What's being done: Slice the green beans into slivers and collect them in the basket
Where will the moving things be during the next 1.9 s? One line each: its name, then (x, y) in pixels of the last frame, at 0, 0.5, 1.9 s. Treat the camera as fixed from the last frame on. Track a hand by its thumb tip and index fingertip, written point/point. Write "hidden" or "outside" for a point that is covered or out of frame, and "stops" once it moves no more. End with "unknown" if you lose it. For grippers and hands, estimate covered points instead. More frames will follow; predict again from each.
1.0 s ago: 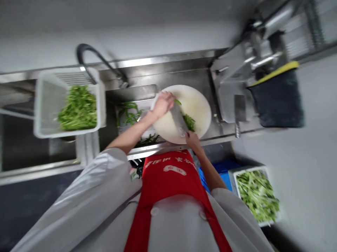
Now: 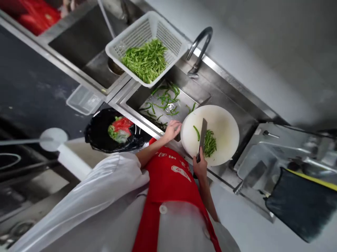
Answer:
left hand: (179, 125)/(181, 125) (174, 119)/(176, 119) (198, 133)/(199, 134)
right hand: (194, 155)/(199, 146) (186, 157)/(191, 148) (202, 152)/(200, 148)

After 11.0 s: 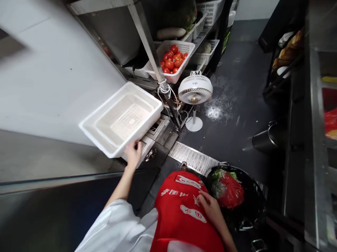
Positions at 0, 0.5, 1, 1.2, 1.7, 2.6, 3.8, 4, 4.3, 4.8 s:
left hand: (141, 143)/(140, 139) (189, 214)/(191, 214) (213, 248)/(213, 245) outside outside unknown
right hand: (199, 195)/(197, 192) outside/(200, 248) outside outside unknown

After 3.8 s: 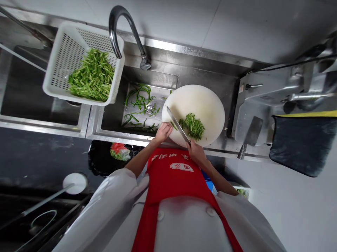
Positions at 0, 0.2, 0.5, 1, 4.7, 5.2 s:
large handful of green beans: (141, 99) (141, 99) (141, 99) (141, 99) (144, 101) (152, 118)
left hand: (171, 129)/(173, 128) (174, 128)/(176, 128) (174, 128)/(175, 128) (174, 127)/(176, 127) (145, 103)/(141, 99) unknown

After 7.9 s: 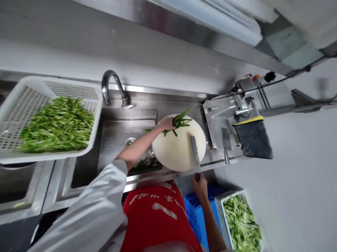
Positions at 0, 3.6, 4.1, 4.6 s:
steel cleaver with dark handle: (195, 153) (195, 160) (194, 160) (191, 160)
large handful of green beans: (180, 121) (175, 127) stops
small handful of green beans: hidden (145, 165) (141, 170) (181, 141)
left hand: (175, 129)/(174, 122) (140, 163)/(140, 158) (143, 166)/(142, 164) (162, 141)/(164, 141)
right hand: (194, 178)/(194, 177) (191, 184)/(195, 185) (190, 183)/(194, 185) (189, 182)/(191, 182)

